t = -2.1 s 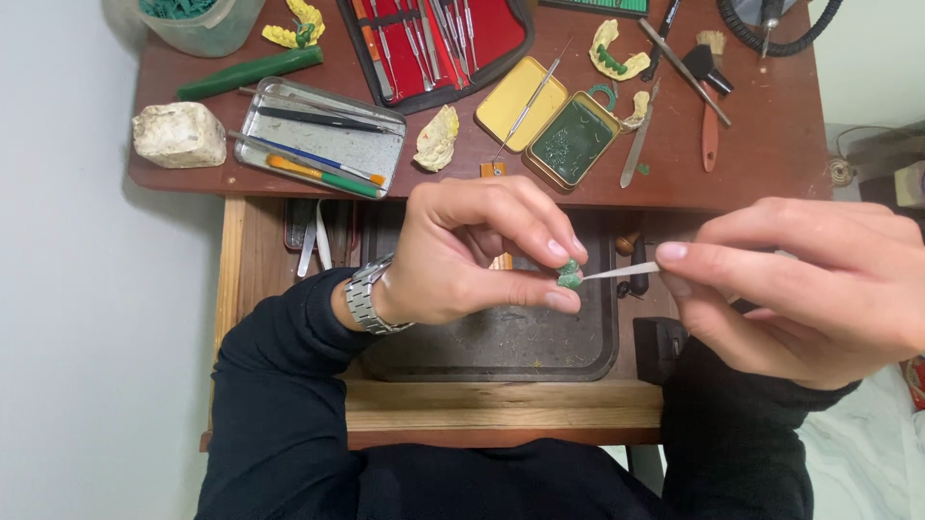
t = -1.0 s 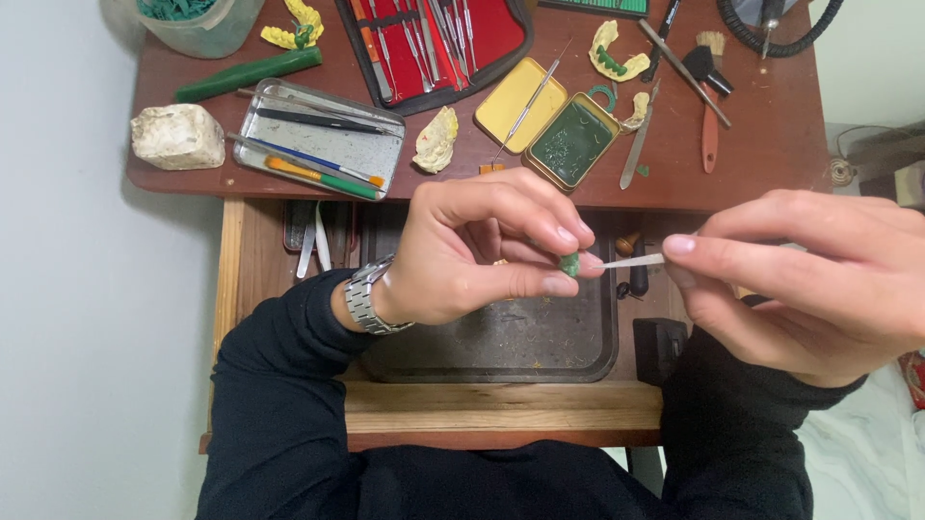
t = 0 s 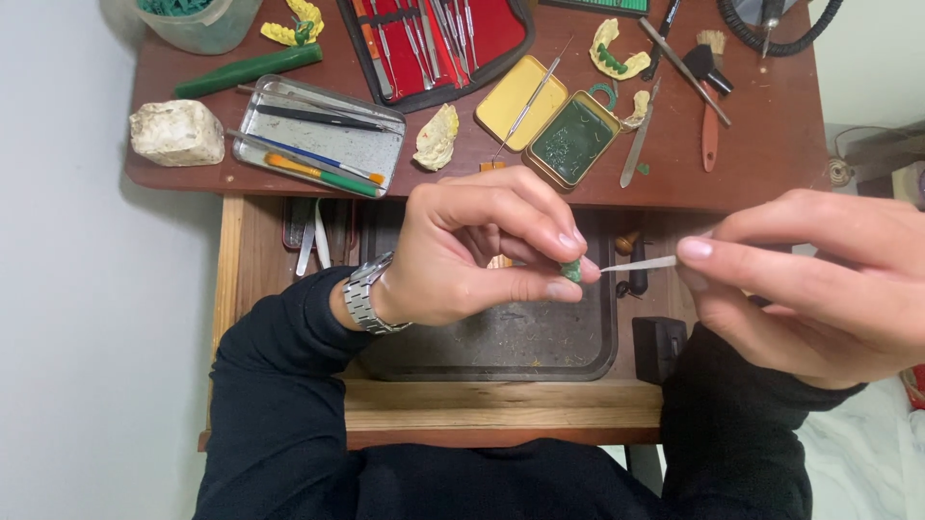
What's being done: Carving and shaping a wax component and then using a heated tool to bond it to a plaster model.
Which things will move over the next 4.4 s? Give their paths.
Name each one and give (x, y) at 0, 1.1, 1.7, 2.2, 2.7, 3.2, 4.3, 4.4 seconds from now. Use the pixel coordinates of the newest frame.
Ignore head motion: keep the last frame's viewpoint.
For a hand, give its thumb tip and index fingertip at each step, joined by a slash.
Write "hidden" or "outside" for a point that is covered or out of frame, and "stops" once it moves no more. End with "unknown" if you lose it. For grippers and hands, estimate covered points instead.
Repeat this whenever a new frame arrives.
small green wax tooth piece: (572, 270) (569, 266) (569, 255) (563, 236) (569, 240) (562, 227) (568, 238) (570, 237)
slim metal needle file: (662, 261) hidden (681, 109) (670, 119) stops
black soft dusting brush: (707, 69) (707, 69) (707, 69) (711, 62) (704, 61) (627, 209) (653, 257) (615, 274)
left hand: (561, 294)/(560, 256) (553, 294)/(559, 248) (545, 285)/(554, 242) (542, 265)/(531, 243) (544, 253)/(547, 223) (552, 249)/(552, 204) (554, 264)/(560, 191) (558, 265)/(563, 194)
right hand: (694, 280)/(690, 248) (752, 114)/(766, 75) (677, 94)/(688, 73) (718, 84)/(736, 74) (715, 70)/(722, 69) (631, 235)/(651, 200) (660, 280)/(665, 264) (630, 286)/(629, 273)

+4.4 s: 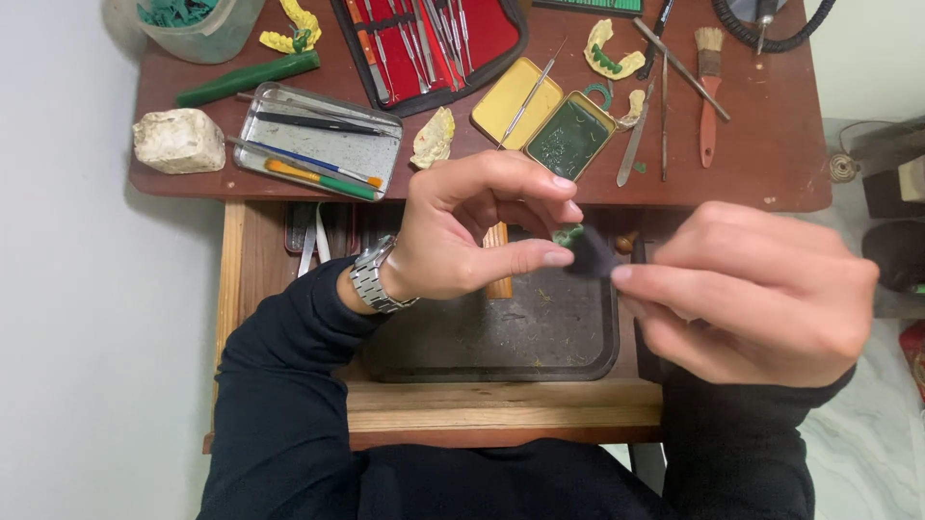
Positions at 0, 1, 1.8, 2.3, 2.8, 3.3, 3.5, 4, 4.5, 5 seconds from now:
small green wax tooth piece: (568, 234) (557, 239) (562, 252) (565, 260) (568, 257) (568, 260) (565, 260) (561, 274) (564, 275) (553, 258)
black soft dusting brush: (610, 267) (628, 246) (601, 273) (683, 267) (638, 258) (619, 290) (615, 289) (649, 301) (610, 313) (687, 282)
left hand: (556, 262)/(560, 191) (562, 257)/(557, 222) (571, 276)/(577, 228) (566, 293)/(568, 216) (577, 278)/(578, 219) (575, 274)/(573, 225) (575, 278)/(570, 227) (552, 312)/(566, 218) (561, 296)/(565, 227) (538, 274)/(538, 241)
right hand: (628, 282)/(626, 269) (640, 279)/(655, 255) (614, 300)/(616, 287) (687, 293)/(721, 271) (645, 275)/(661, 255) (622, 300)/(646, 291) (617, 305)/(641, 289) (659, 323)/(684, 298) (612, 336)/(640, 318) (682, 313)/(743, 294)

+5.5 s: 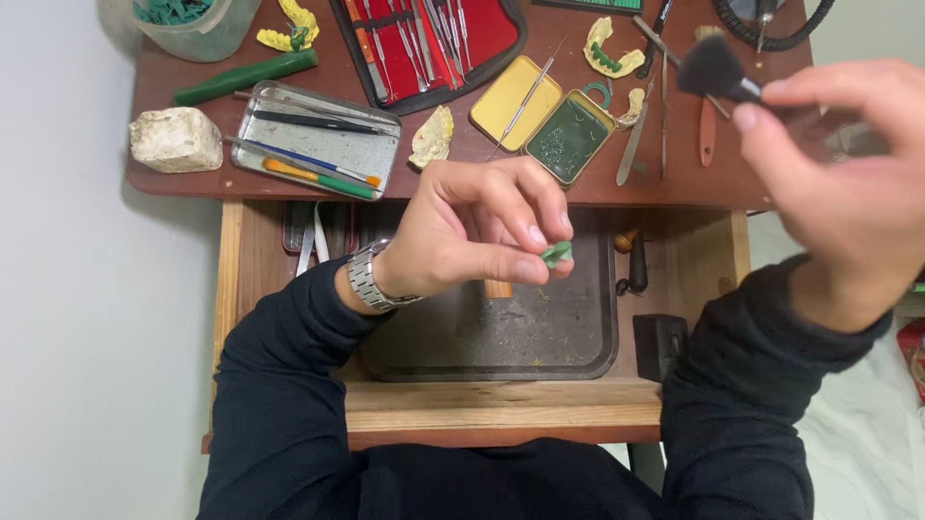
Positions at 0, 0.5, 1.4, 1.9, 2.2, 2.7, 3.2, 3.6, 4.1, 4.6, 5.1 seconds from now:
small green wax tooth piece: (556, 253) (545, 274) (477, 153) (473, 149) (454, 140) (545, 188) (546, 201) (547, 211) (546, 230) (567, 252) (577, 275)
black soft dusting brush: (743, 90) (690, 83) (675, 92) stops
pale yellow plaster dental model: (431, 137) (431, 137) hidden hidden (482, 111) (614, 118) (580, 178) (567, 179) (558, 201) (586, 222) (572, 238)
left hand: (538, 276)/(529, 250) (533, 306)/(521, 256) (482, 179)/(442, 98) (480, 176)/(438, 101) (461, 168)/(418, 109) (540, 216)/(519, 183) (545, 245)/(515, 198) (549, 241)/(514, 204) (549, 263)/(500, 200) (557, 270)/(539, 211) (567, 290)/(545, 239)
right hand: (760, 109)/(788, 90) (710, 96)/(718, 87) (505, 158)/(484, 118) (448, 159)/(425, 127) (483, 142)/(452, 97) (691, 144)/(670, 38) (618, 239)/(657, 179) (603, 250)/(643, 176) (591, 277)/(601, 206) (610, 292)/(588, 195) (572, 276)/(602, 232)

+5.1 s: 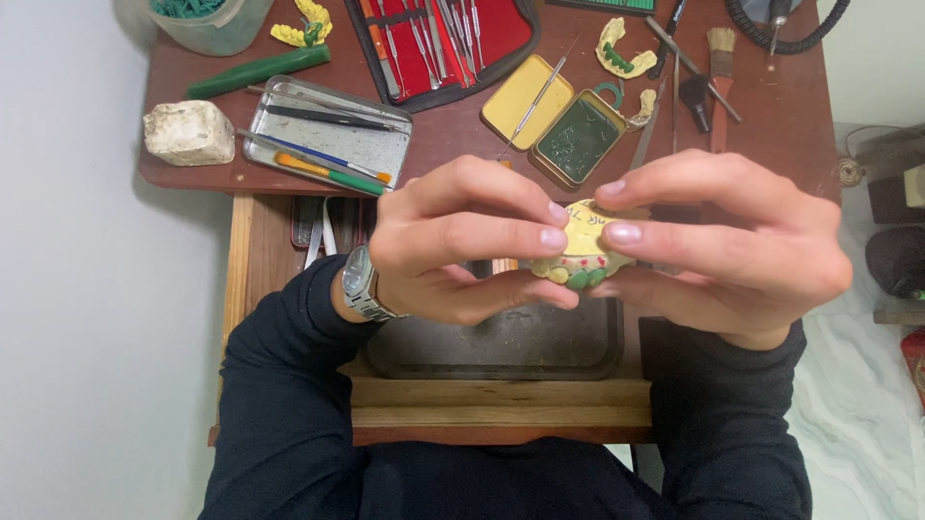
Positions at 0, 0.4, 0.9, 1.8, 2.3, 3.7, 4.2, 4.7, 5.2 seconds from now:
small green wax tooth piece: (585, 279) (580, 291) (579, 292) (585, 272) (578, 272) (569, 281) (574, 287) (584, 249) (580, 256)
pale yellow plaster dental model: (585, 246) (599, 245) (599, 244) (588, 252) (619, 269) (631, 293) (633, 289) (635, 255) (620, 278)
left hand: (574, 294)/(554, 243) (572, 292)/(551, 267) (572, 290)/(549, 265) (575, 284)/(547, 234) (570, 280)/(547, 238) (565, 298)/(566, 263) (561, 298)/(572, 272) (574, 317)/(533, 241) (558, 341)/(541, 265)
right hand: (580, 279)/(613, 235) (584, 275)/(609, 251) (580, 267)/(600, 255) (583, 274)/(611, 212) (602, 281)/(645, 223) (617, 314)/(667, 263) (633, 311)/(668, 233) (643, 261)/(694, 201) (627, 282)/(663, 223)

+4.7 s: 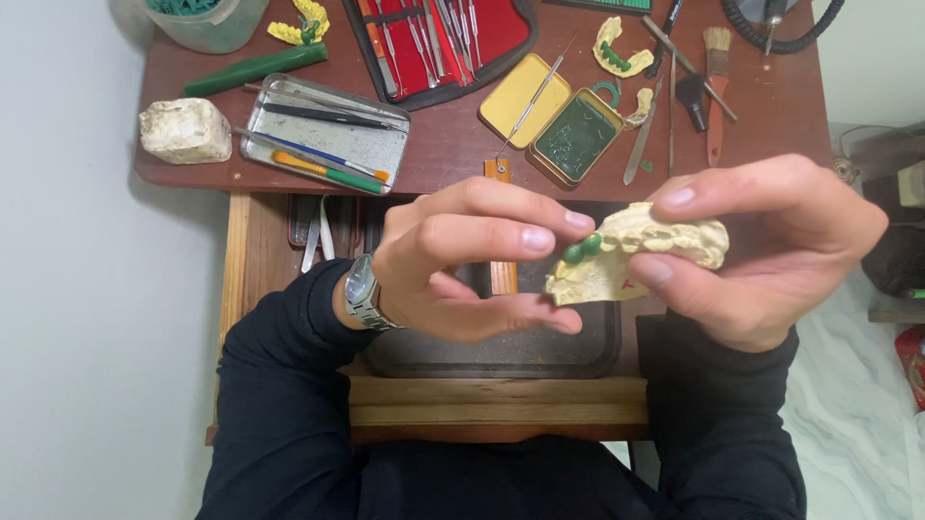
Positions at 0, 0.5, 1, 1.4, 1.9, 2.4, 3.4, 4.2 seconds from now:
small green wax tooth piece: (582, 248) (579, 255) (573, 257) (572, 262) (575, 260) (590, 290) (574, 276) (541, 195)
pale yellow plaster dental model: (633, 254) (619, 277) (618, 297) (620, 301) (618, 290) (614, 258) (600, 232) (575, 163)
left hand: (573, 316)/(532, 241) (558, 340)/(540, 264) (545, 356)/(533, 254) (542, 356)/(533, 259) (552, 343)/(533, 266) (559, 283)/(553, 289) (581, 290)/(541, 270) (527, 185)/(514, 194)
right hand: (642, 260)/(691, 200) (625, 280)/(661, 222) (658, 378)/(661, 246) (668, 382)/(664, 251) (623, 324)/(670, 237) (608, 278)/(668, 227) (585, 217)/(636, 217) (748, 183)/(778, 134)

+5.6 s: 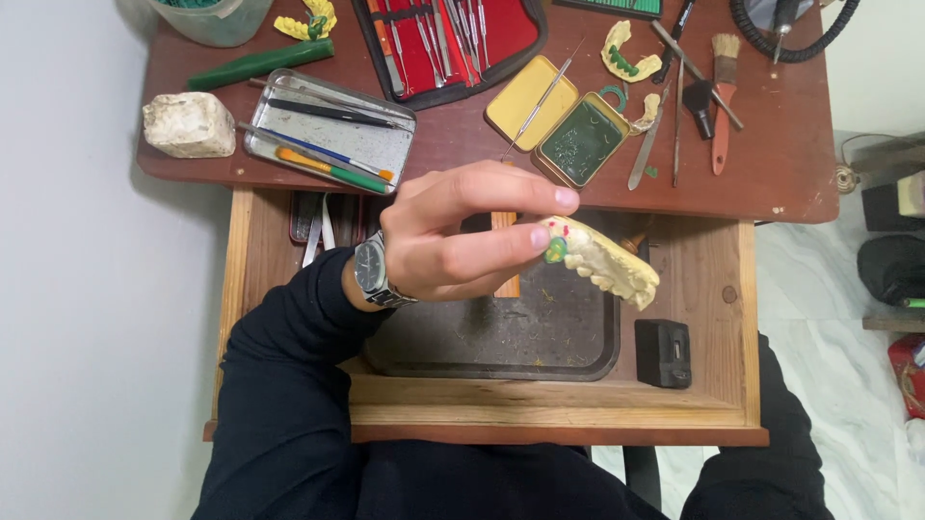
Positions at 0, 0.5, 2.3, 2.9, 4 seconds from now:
small green wax tooth piece: (555, 250) (541, 198) (513, 109) (516, 107) (539, 131)
pale yellow plaster dental model: (598, 260) (595, 213) (573, 120) (567, 87) (569, 116)
blue-handled soldering iron: hidden hidden outside (711, 127) (700, 137)
left hand: (559, 235)/(548, 239) (559, 215)/(538, 177) (521, 136)/(514, 85) (526, 134)/(515, 60) (550, 139)/(540, 94)
right hand: (657, 305)/(667, 294) (642, 321)/(653, 312) outside (699, 125)/(713, 113) (670, 127)/(683, 126)

